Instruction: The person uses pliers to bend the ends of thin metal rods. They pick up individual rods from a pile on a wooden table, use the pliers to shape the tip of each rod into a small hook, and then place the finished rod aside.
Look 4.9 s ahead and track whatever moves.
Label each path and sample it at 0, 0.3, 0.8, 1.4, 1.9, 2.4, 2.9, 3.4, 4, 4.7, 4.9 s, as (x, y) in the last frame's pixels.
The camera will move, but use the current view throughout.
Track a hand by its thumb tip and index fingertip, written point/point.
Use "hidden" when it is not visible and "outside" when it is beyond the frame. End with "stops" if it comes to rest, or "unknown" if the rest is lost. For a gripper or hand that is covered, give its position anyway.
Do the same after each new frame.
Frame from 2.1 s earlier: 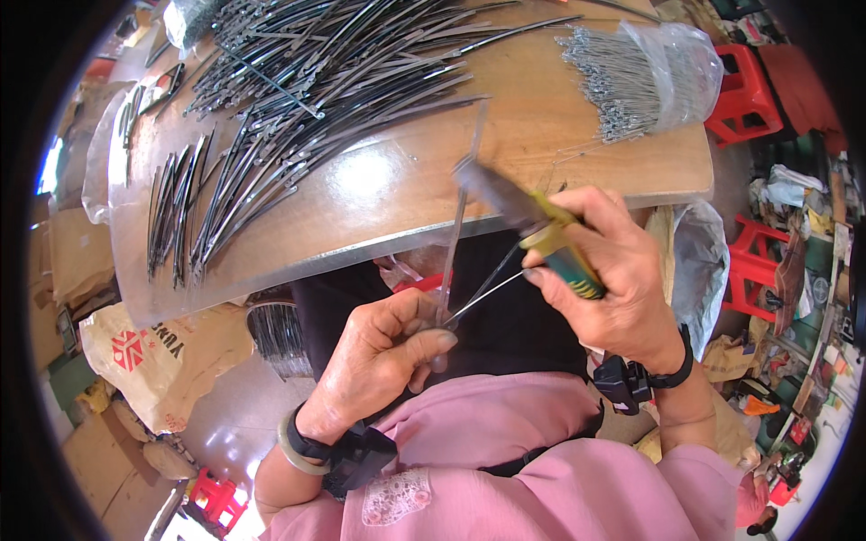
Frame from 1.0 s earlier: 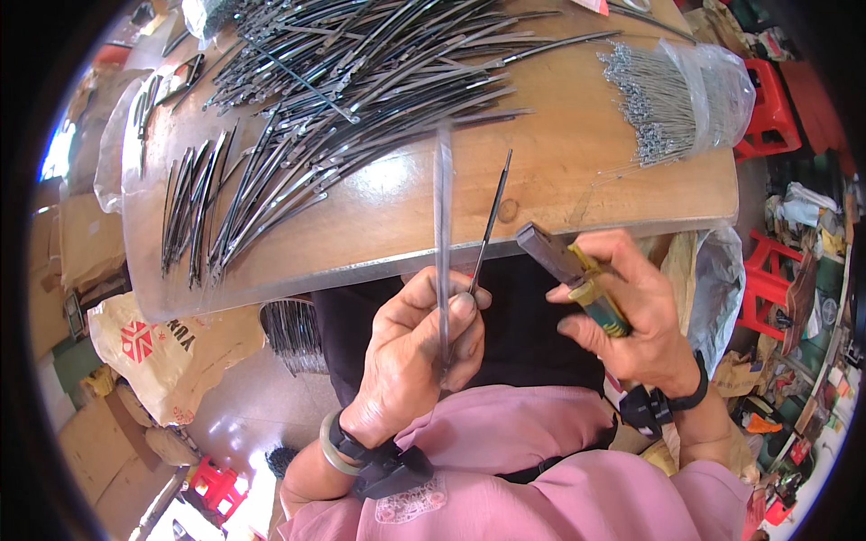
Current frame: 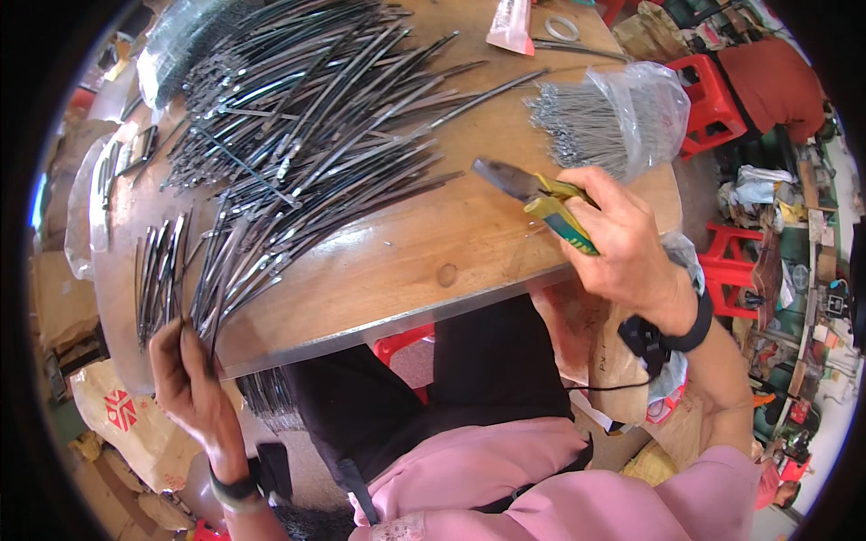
yellow and green pliers: (537, 199) (504, 188) (674, 217) (611, 220) (638, 231) (494, 317) (448, 323) (477, 360) (475, 359) (429, 347) (436, 363)
dark hinged metal rod: hidden hidden hidden (308, 111) (341, 281) (438, 271) (405, 281) (409, 295) (473, 363) (298, 298) (301, 307)
thin silver wire: hidden hidden (543, 247) (520, 291) (497, 332) (463, 365) (441, 375) hidden hidden hidden hidden
left hand: (196, 333)/(190, 316) (261, 301)/(251, 274) (300, 225)/(299, 206) (278, 218)/(272, 198) (408, 394)/(402, 342) (439, 401)/(440, 389) (406, 404)/(424, 362) (436, 369)/(446, 368) (414, 358)/(418, 356) (348, 313)/(374, 302) (359, 306)/(383, 300)
right hand: (564, 255)/(564, 224) (567, 215)/(569, 200) (628, 246)/(630, 235) (630, 261)/(613, 245) (613, 285)/(603, 262) (529, 342)/(523, 316) (509, 345)/(494, 326) (502, 356)/(510, 334) (499, 396)/(497, 363) (439, 393)/(423, 362) (443, 402)/(429, 369)

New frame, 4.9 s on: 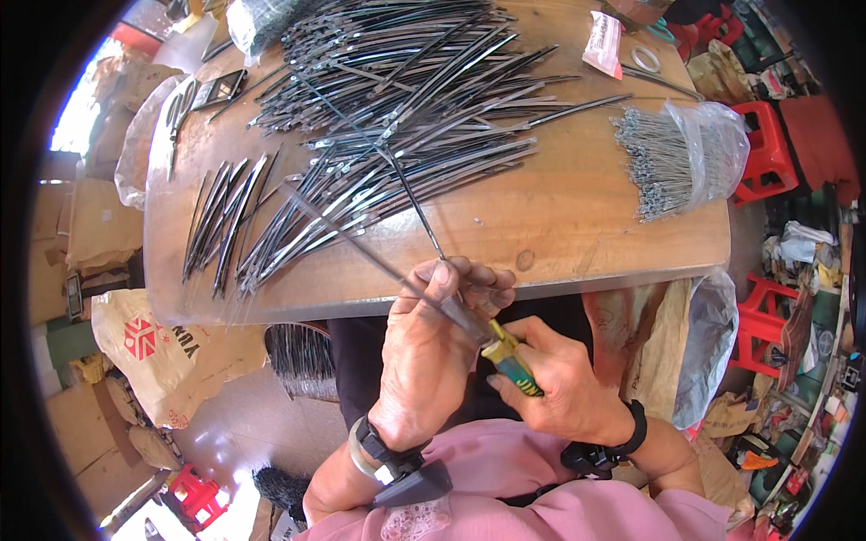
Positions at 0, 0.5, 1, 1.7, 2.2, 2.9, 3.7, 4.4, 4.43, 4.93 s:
yellow and green pliers: (492, 344) (598, 213) (601, 159) (687, 233) (675, 258) (663, 239) (609, 297) (521, 345) (521, 347) (568, 340)
dark hinged metal rod: (379, 264) (236, 216) hidden hidden hidden hidden hidden hidden hidden hidden
dark hinged metal rod: hidden hidden hidden hidden (304, 97) (365, 185) (510, 263) (513, 294) (512, 296) (518, 349)
thin silver wire: hidden hidden hidden (567, 273) (560, 292) (549, 320) (555, 348) (467, 414) (466, 416) hidden
left hand: (438, 272)/(460, 272) (220, 254)/(217, 239) (460, 328)/(458, 283) (418, 194)/(408, 161) (314, 140)/(308, 138) (334, 336)/(382, 266) (499, 386)/(506, 377) (507, 372)/(522, 360) (515, 372)/(525, 364) (486, 350)/(500, 347)
right hand: (492, 383)/(486, 347) (631, 247)/(632, 233) (639, 207)/(649, 191) (650, 273)/(649, 265) (688, 293)/(678, 285) (660, 294)/(650, 286) (615, 333)/(621, 311) (578, 358)/(569, 341) (576, 359)/(567, 342) (568, 384)/(569, 348)

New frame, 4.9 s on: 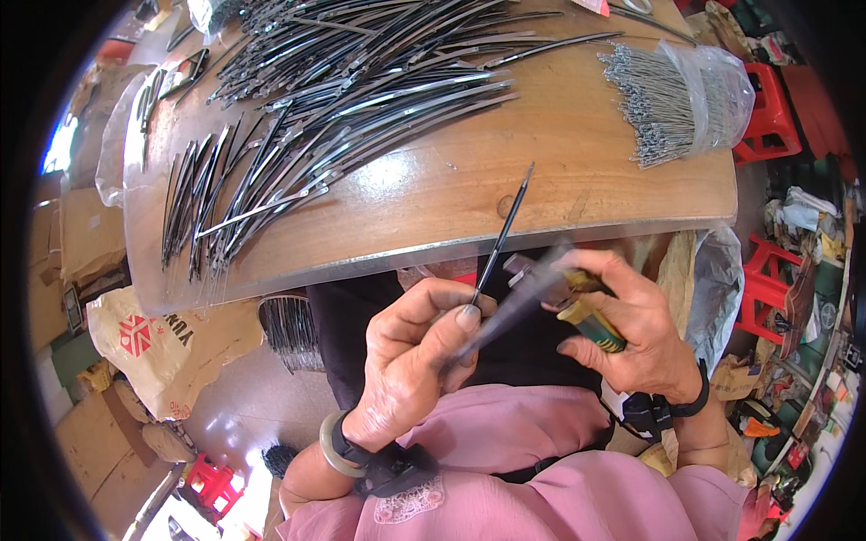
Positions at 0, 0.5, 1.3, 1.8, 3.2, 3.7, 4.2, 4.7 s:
yellow and green pliers: (566, 298) (459, 315) (626, 149) (769, 198) (666, 177) (656, 198) (731, 199) (618, 248)
dark hinged metal rod: (507, 308) (413, 376) hidden hidden hidden hidden hidden hidden
dark hinged metal rod: (250, 214) (250, 214) hidden hidden (307, 176) (384, 175) (368, 193) (466, 208)
thin silver wire: hidden hidden hidden (652, 176) (540, 224) (543, 248) (545, 280) (526, 309)
left hand: (469, 310)/(487, 307) (398, 301)/(402, 308) (350, 198)/(350, 173) (345, 146)/(349, 134) (252, 218)/(248, 197) (384, 303)/(390, 238) (441, 335)/(435, 316) (463, 344)/(464, 329)
right hand: (567, 348)/(567, 307) (504, 356)/(507, 318) (678, 184)/(681, 168) (731, 209)/(734, 197) (640, 218)/(639, 214) (680, 257)/(666, 241) (670, 262)/(673, 234) (607, 285)/(611, 257)

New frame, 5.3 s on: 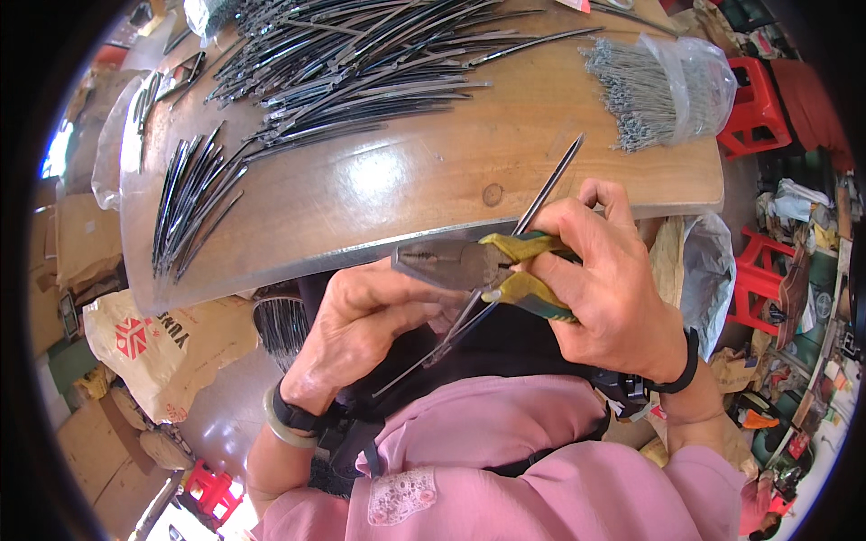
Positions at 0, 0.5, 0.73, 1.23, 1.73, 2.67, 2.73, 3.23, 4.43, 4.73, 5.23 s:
yellow and green pliers: (490, 268) (471, 295) (462, 297) (523, 291) (423, 271) (813, 192) (802, 192) (694, 214) (688, 194) (560, 233) (475, 255)
dark hinged metal rod: (521, 227) (425, 243) (453, 234) (476, 315) (349, 272) hidden hidden hidden hidden hidden hidden
dark hinged metal rod: (536, 43) (536, 43) (536, 43) (536, 43) (536, 43) (546, 37) (545, 39) (418, 28) (320, 215) (376, 214) (388, 236)
thin silver wire: (440, 352) (427, 362) (427, 365) hidden hidden hidden hidden hidden hidden hidden hidden
thin silver wire: hidden hidden hidden hidden hidden (748, 191) (742, 197) hidden (502, 271) (490, 296) (444, 328)
left hand: (435, 321)/(462, 288) (463, 326)/(482, 307) (470, 314)/(479, 308) (423, 299)/(430, 292) (354, 263)/(354, 265) (490, 71)/(485, 63) (480, 66)/(476, 63) (388, 116)/(394, 129) (412, 319)/(418, 301) (442, 342)/(448, 334) (406, 331)/(433, 324)
right hand: (544, 289)/(535, 270) (538, 296)/(521, 286) (528, 300)/(511, 288) (528, 348)/(520, 300) (470, 326)/(475, 285) (736, 175)/(746, 166) (757, 212)/(754, 197) (702, 249)/(689, 237) (611, 236)/(624, 223) (575, 268)/(578, 240) (538, 286)/(524, 261)

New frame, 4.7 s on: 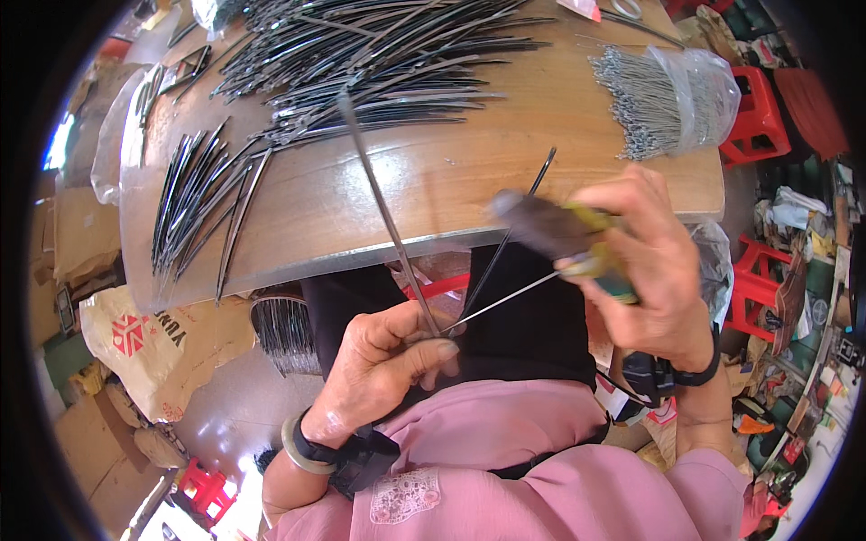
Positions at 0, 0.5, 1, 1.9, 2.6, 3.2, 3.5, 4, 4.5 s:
yellow and green pliers: (571, 241) (485, 260) (503, 286) (445, 295) (529, 190) (536, 228) (530, 234) (549, 297) (441, 308)
dark hinged metal rod: (386, 216) (398, 239) (459, 226) (442, 300) (414, 284) (440, 282) (481, 306) (539, 353) (444, 305)
thin silver wire: (501, 302) (454, 332) hidden hidden hidden hidden hidden hidden hidden
left hand: (450, 347)/(455, 338) (414, 335)/(442, 328) (468, 297)/(483, 300) (365, 293)/(372, 281) (474, 334)/(499, 331) (487, 332)/(498, 323) (491, 334)/(495, 327) (450, 317)/(450, 309) (375, 299)/(372, 299)
right hand: (584, 275)/(589, 247) (547, 291)/(534, 267) (550, 282)/(548, 263) (473, 346)/(476, 304) (512, 251)/(495, 245) (512, 308)/(511, 294) (499, 320)/(505, 299) (536, 352)/(533, 311) (463, 356)/(459, 316)

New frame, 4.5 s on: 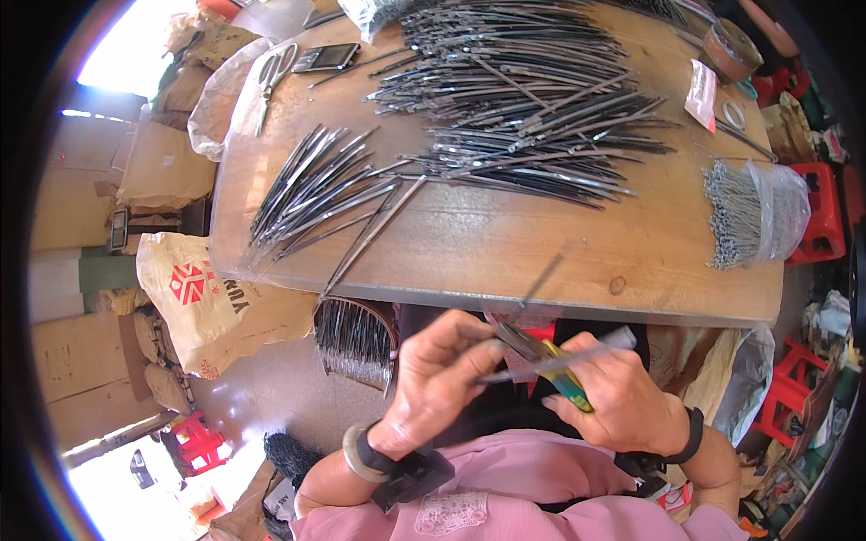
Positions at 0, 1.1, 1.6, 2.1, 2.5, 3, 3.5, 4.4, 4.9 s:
yellow and green pliers: (545, 361) (620, 353) (675, 337) (713, 236) (739, 222) (738, 232) (791, 318) (708, 307) (577, 312)
dark hinged metal rod: (372, 233) (401, 166) (401, 145) (514, 244) (548, 263) (515, 271) (413, 287) (468, 285) (481, 285)
thin silver wire: hidden hidden hidden hidden hidden hidden (693, 295) (606, 353) (562, 363)
left hand: (499, 341)/(495, 340) (387, 191)/(404, 167) (377, 156)/(389, 144) (465, 313)/(467, 288) (520, 354)/(524, 307) (494, 363)/(499, 316) (424, 397)/(422, 379) (531, 381)/(531, 371) (526, 396)/(535, 381)
right hand: (552, 405)/(559, 371) (604, 383)/(614, 365) (652, 363)/(667, 336) (736, 271)/(736, 255) (754, 266)/(761, 251) (769, 277)/(767, 256) (753, 335)/(756, 326) (666, 343)/(677, 324) (615, 350)/(613, 324)

